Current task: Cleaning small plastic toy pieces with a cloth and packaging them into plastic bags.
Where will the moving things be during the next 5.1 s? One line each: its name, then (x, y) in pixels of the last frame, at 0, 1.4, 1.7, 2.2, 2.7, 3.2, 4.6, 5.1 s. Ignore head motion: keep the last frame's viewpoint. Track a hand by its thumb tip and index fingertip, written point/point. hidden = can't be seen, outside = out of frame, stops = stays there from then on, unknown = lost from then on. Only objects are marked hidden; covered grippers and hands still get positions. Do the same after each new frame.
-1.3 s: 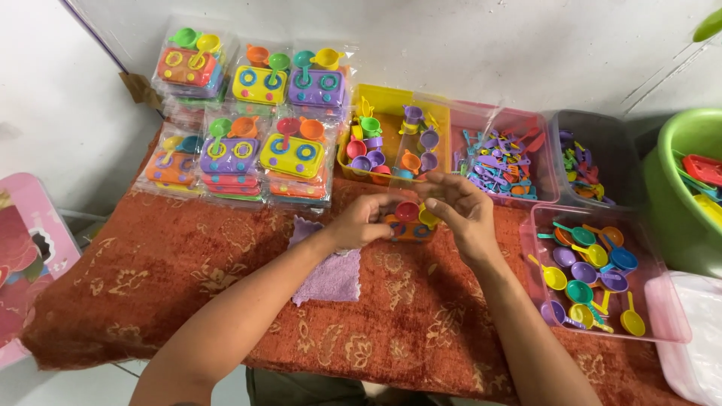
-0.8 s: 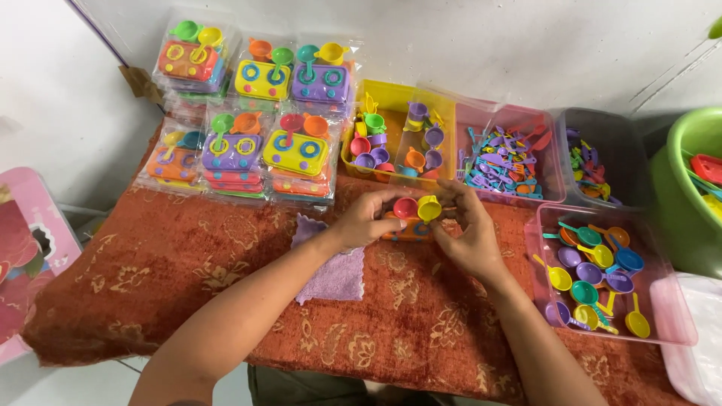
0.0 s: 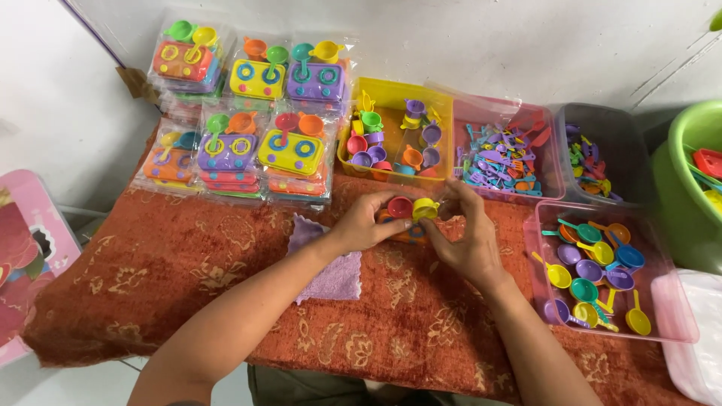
clear plastic bag with orange toy stove and red and yellow pans: (413, 212) (419, 209) (426, 216) (422, 221) (418, 217) (418, 216) (425, 204) (424, 199)
left hand: (413, 227)/(418, 203) (402, 199)/(412, 196) (399, 192)/(406, 182) (400, 194)/(401, 189) (401, 193)/(409, 177) (405, 195)/(410, 180) (414, 202)/(413, 180) (417, 207)/(410, 177)
right hand: (422, 220)/(452, 178) (447, 201)/(450, 198) (458, 197)/(462, 189) (452, 203)/(459, 186) (444, 208)/(457, 192) (444, 207)/(450, 192) (440, 213)/(458, 172) (429, 213)/(438, 198)

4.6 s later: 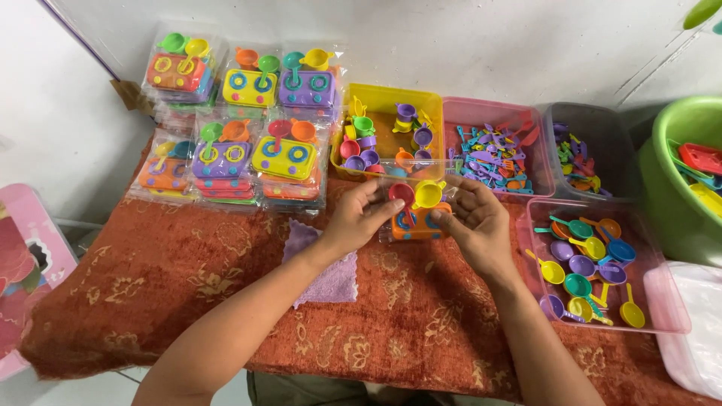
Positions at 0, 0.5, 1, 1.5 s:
clear plastic bag with orange toy stove and red and yellow pans: (417, 205) (416, 200) (364, 150) (116, 134)
left hand: (406, 203)/(405, 182) (409, 209)/(401, 179) (338, 164)/(321, 124) (96, 138)/(83, 120)
right hand: (431, 213)/(449, 173) (421, 214)/(430, 199) (427, 210)/(429, 185) (413, 221)/(417, 199)

